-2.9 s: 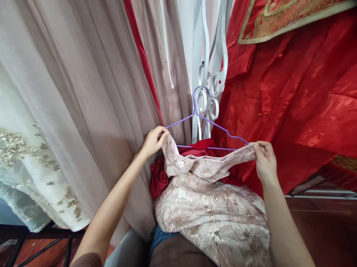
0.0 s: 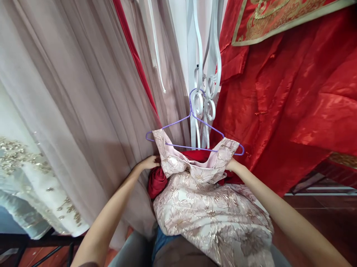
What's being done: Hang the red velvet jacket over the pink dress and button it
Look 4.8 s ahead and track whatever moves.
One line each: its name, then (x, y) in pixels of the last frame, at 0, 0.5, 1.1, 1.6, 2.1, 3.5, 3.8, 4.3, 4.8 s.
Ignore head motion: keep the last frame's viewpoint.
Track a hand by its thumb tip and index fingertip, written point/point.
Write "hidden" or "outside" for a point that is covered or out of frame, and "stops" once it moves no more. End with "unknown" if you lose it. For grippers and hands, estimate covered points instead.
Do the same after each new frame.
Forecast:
red velvet jacket: (195, 156) (196, 153) (197, 145) (196, 140) (197, 138) (197, 155) (197, 159) stops

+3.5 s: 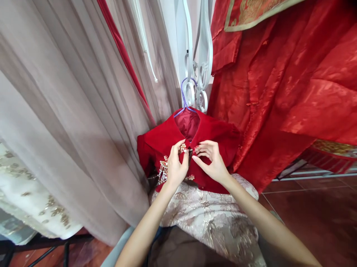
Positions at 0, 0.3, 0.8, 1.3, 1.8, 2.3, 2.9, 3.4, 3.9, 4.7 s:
red velvet jacket: (190, 148) (189, 153) stops
left hand: (187, 152)/(186, 141) (187, 151)/(188, 140) (181, 151)/(178, 149) (184, 150)/(184, 149) (189, 151)/(186, 149) (186, 151)/(186, 152) (186, 149)/(184, 155) stops
right hand: (195, 157)/(200, 146) (194, 151)/(193, 147) (195, 149)/(193, 147) (193, 150)/(191, 147) (192, 147)/(189, 145) (191, 146)/(188, 144) stops

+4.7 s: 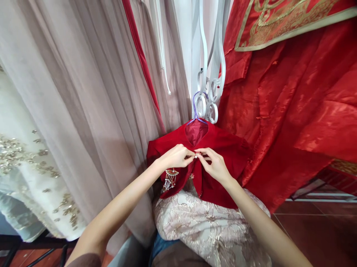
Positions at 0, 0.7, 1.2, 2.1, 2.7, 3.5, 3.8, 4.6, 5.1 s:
left hand: (194, 157)/(190, 164) (193, 177)/(199, 177) (193, 189)/(192, 182) (173, 172)/(172, 171) (175, 175)/(173, 170) (173, 186)/(172, 184) (176, 187)/(172, 188) (173, 187)/(174, 186) (176, 188)/(175, 183)
right hand: (199, 156)/(195, 152) (207, 181)/(206, 183) (194, 189)/(196, 185) (181, 176)/(178, 173) (178, 171)/(174, 168) (191, 189)/(188, 187) (188, 193)/(187, 185) (179, 188)/(176, 180) (184, 187)/(179, 181)

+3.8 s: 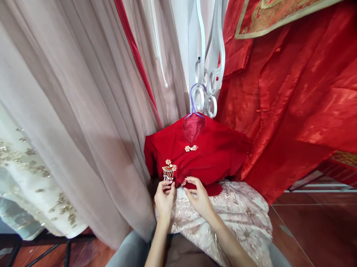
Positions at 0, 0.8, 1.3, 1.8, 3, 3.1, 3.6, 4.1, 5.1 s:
left hand: (175, 183)/(171, 184) (172, 184)/(173, 182) (175, 184)/(174, 179) (177, 184)/(175, 180) (175, 185)/(174, 181) (175, 185)/(174, 180) (174, 183)/(173, 180) (152, 179)/(151, 177) (174, 183)/(174, 183)
right hand: (187, 189)/(186, 180) (178, 184)/(174, 176) (183, 183)/(178, 177) (181, 183)/(177, 178) (180, 180)/(174, 175) (179, 179)/(174, 174) (178, 179)/(173, 174) (209, 173)/(207, 168) (179, 183)/(179, 181)

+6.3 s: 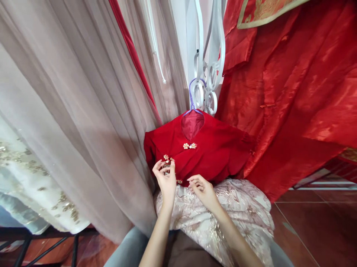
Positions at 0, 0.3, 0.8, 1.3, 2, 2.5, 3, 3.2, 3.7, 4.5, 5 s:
pink brocade dress: (211, 218) (211, 218) (211, 218) (211, 218) (211, 218) (211, 218) (203, 192) (203, 195) (206, 196) (207, 200) (210, 198)
red velvet jacket: (195, 153) (197, 153) (198, 152) (198, 145) (194, 131) (193, 133) (195, 140) (197, 149) stops
left hand: (174, 162)/(164, 159) (190, 152)/(190, 144) (193, 146)/(195, 148) (181, 148)/(180, 147) (155, 148)/(148, 133) (137, 130)/(139, 132) (158, 150)/(160, 148) (141, 131)/(150, 131) (145, 137)/(145, 134) (156, 145)/(157, 146) (162, 133)/(162, 135)
right hand: (190, 182)/(188, 181) (191, 182)/(189, 181) (192, 181)/(190, 181) (190, 151)/(189, 143) (214, 145)/(234, 132) (227, 128)/(229, 127) (234, 134)/(237, 131) (242, 133)/(241, 132) (244, 133)/(243, 132) (256, 138)/(256, 140) (264, 138)/(264, 140)

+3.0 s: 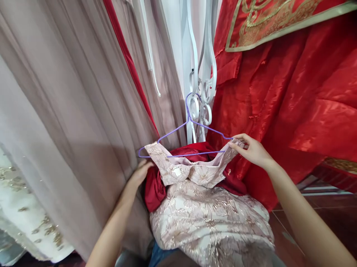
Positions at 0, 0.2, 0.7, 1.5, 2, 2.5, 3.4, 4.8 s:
pink brocade dress: (203, 206) (203, 208) (205, 209) (207, 214) (209, 212) (208, 212) (205, 215) (205, 213)
red velvet jacket: (192, 151) (194, 160) (194, 160) (194, 160) (194, 160) (194, 160) (194, 160) (154, 192)
left hand: (155, 161)/(156, 159) (138, 143)/(147, 142) (142, 148)/(143, 145) (154, 156)/(155, 157) (160, 144)/(159, 146) (161, 144)/(160, 147) (133, 151)/(134, 153) (160, 175)/(160, 171)
right hand: (228, 144)/(231, 141) (236, 144)/(235, 142) (238, 144)/(237, 142) (249, 149)/(249, 150) (256, 148)/(257, 150) (239, 136)/(239, 137) (225, 139)/(223, 140) (218, 173)/(217, 172)

